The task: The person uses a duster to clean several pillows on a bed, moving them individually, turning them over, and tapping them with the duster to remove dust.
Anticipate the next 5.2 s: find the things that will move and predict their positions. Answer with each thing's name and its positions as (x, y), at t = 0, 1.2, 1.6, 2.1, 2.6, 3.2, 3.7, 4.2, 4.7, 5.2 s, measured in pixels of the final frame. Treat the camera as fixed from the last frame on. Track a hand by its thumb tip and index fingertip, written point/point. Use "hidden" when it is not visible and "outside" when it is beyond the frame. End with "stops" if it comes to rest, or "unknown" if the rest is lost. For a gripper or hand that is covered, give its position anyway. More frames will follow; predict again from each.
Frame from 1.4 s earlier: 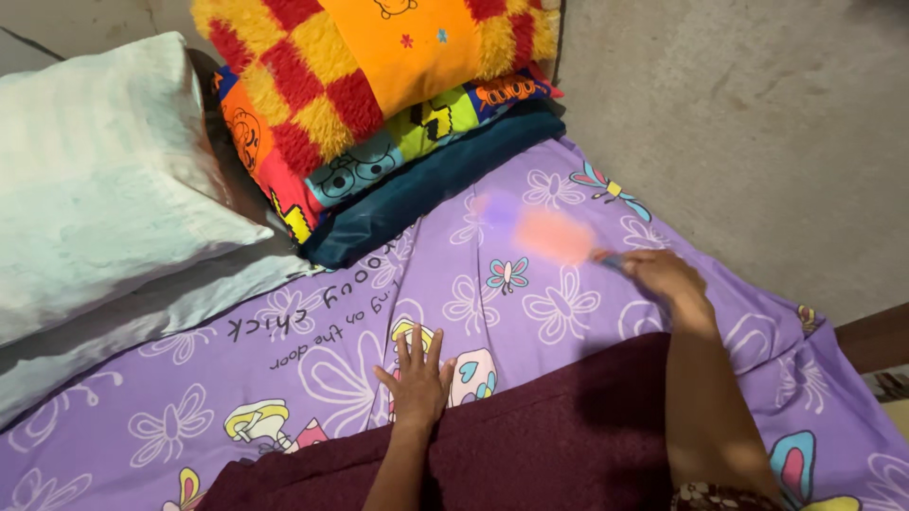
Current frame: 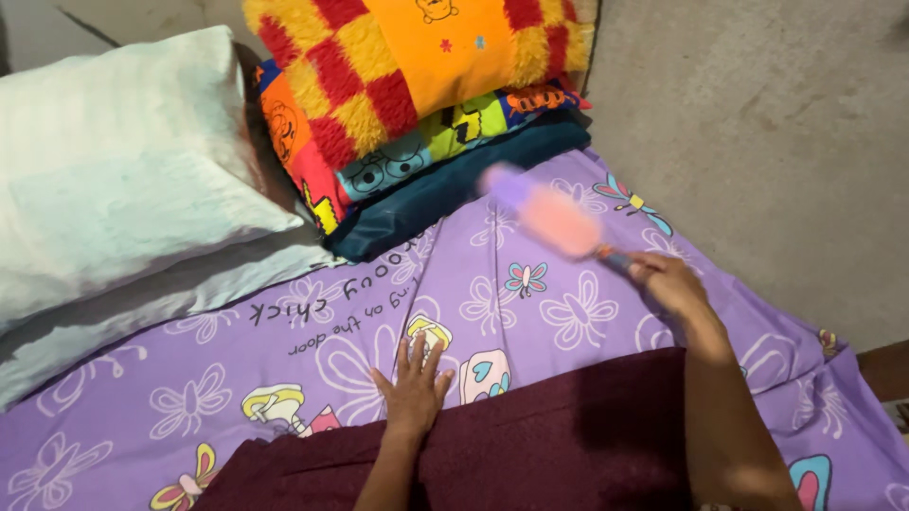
pink and purple duster: (562, 224) (441, 274) (481, 227) (451, 233) (490, 172) (474, 181) (434, 227) (190, 148) (139, 188) (351, 234)
light blue and white checked pillow: (121, 168) (121, 168) (121, 168) (121, 168) (121, 168) (121, 168) (63, 202) (17, 200) (46, 224) (209, 413)
left hand: (449, 371)/(440, 341) (412, 389)/(398, 359) (412, 386)/(399, 358) (414, 385)/(400, 356) (407, 275)/(395, 269) (328, 138)/(341, 146) (183, 240)/(184, 285) (68, 272)/(90, 313) (89, 342)/(88, 342) (267, 447)/(256, 440)
right hand: (640, 264)/(637, 255) (528, 293)/(523, 286) (542, 277)/(540, 266) (539, 269)/(529, 259) (564, 250)/(553, 237) (546, 255)/(539, 239) (520, 271)/(512, 257) (271, 236)/(279, 225) (261, 262)/(267, 250) (454, 321)/(449, 299)

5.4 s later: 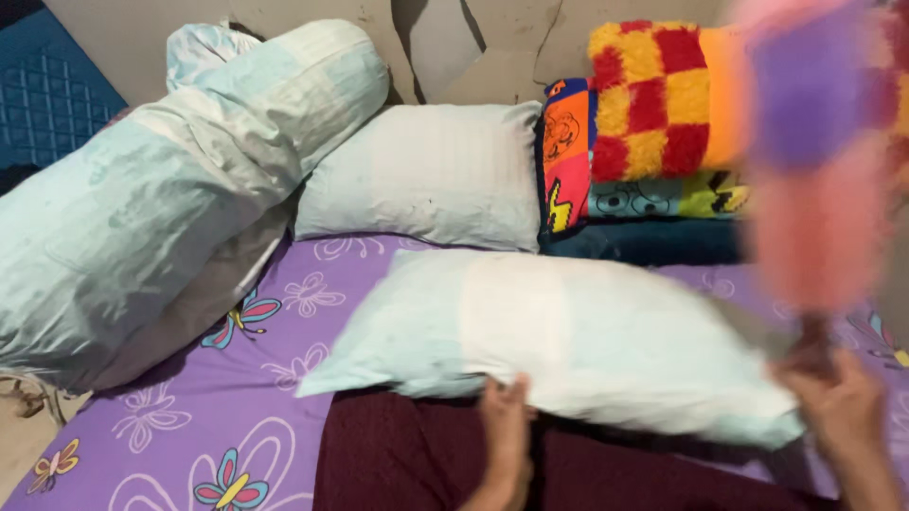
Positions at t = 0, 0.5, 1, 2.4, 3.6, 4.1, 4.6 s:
pink and purple duster: (810, 206) outside outside (494, 386) (554, 341) (677, 310) (718, 295)
light blue and white checked pillow: (547, 338) (580, 338) (613, 290) (585, 334) (586, 330) (596, 336) (596, 336)
left hand: (517, 372)/(512, 364) (472, 378)/(469, 318) (444, 322)/(447, 299) (447, 339)/(425, 324) (445, 338)/(421, 322) (504, 331)/(490, 306) (521, 319)/(514, 294)
right hand: (766, 367)/(783, 362) (787, 323)/(817, 321) (876, 288)/outside (605, 465)/(603, 446) (613, 447)/(618, 412) (672, 406)/(685, 382) (705, 393)/(722, 374)

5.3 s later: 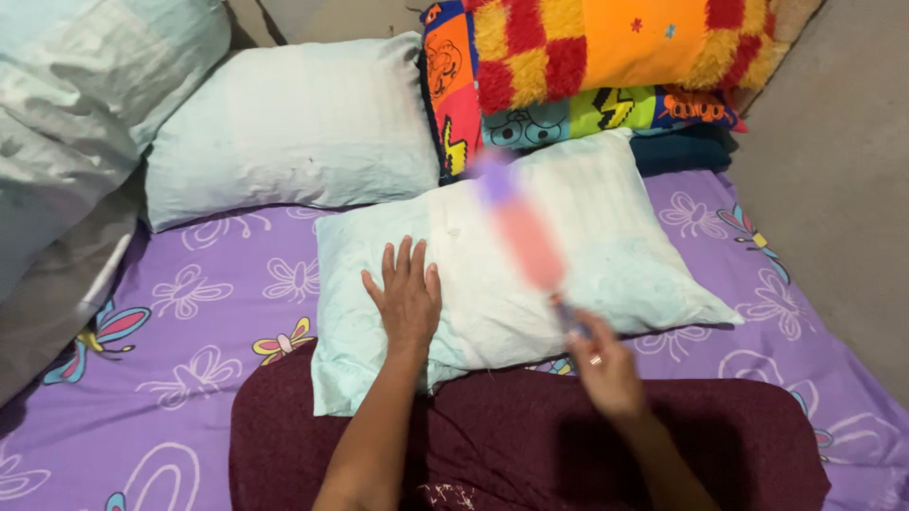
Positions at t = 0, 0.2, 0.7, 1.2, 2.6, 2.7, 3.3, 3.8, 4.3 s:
pink and purple duster: (530, 244) (458, 283) (437, 305) (500, 258) (595, 208) (638, 221) (614, 225) (615, 217) (602, 203)
right hand: (573, 336)/(578, 311) (553, 351)/(547, 325) (545, 361)/(537, 333) (567, 342)/(565, 318) (624, 317)/(627, 297) (639, 311)/(649, 292) (632, 313)/(641, 293) (629, 313)/(635, 293) (615, 315)/(614, 297)

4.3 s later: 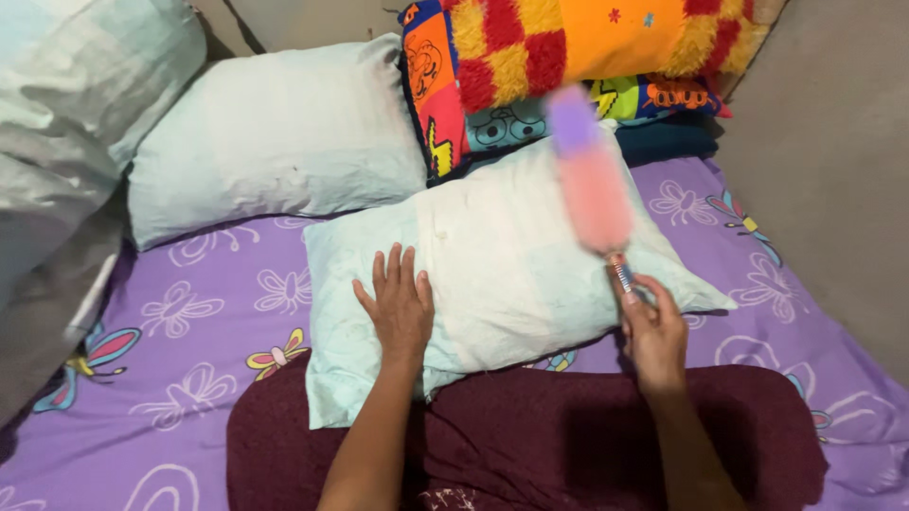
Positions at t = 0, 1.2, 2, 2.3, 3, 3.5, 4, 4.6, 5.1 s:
pink and purple duster: (595, 196) (570, 223) (769, 187) (820, 183) (684, 179) (447, 288) (460, 264) (447, 268) (467, 254)
light blue and white checked pillow: (498, 265) (498, 265) (544, 235) (586, 204) (511, 214) stops
left hand: (423, 274)/(408, 249) (432, 288)/(418, 260) (482, 262)/(473, 232) (461, 174)/(472, 145) (456, 294)/(443, 259) (444, 297)/(429, 265) (446, 296)/(430, 262) (444, 305)/(430, 272) (425, 289)/(408, 267)
right hand: (615, 307)/(613, 289) (611, 319)/(616, 297) (669, 308)/(687, 292) (672, 307)/(700, 293) (646, 292)/(657, 285) (529, 341)/(533, 316) (526, 337)/(532, 321) (515, 343)/(517, 332) (523, 331)/(525, 311)

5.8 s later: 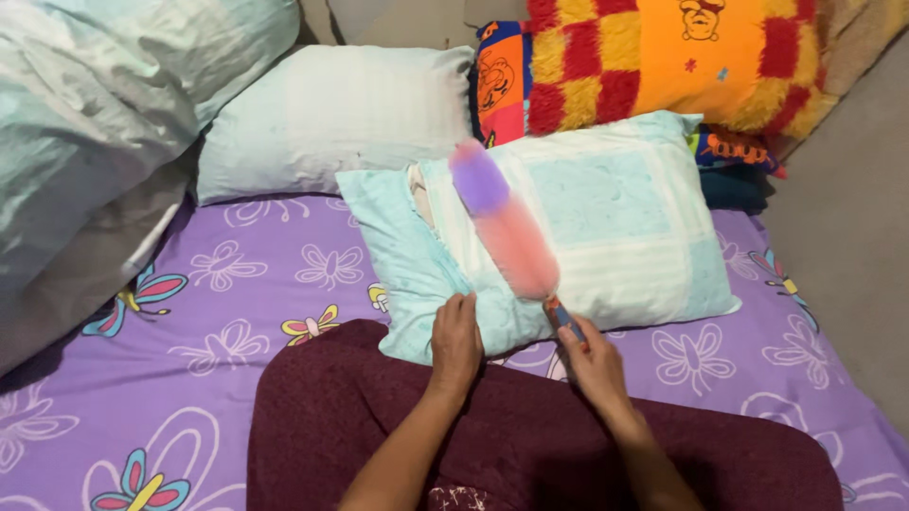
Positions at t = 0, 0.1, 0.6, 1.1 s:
pink and purple duster: (516, 247) (490, 239) (453, 210) (439, 243)
right hand: (562, 330)/(564, 312) (554, 328)/(551, 298) (522, 238)/(515, 216) (511, 266)/(502, 245)

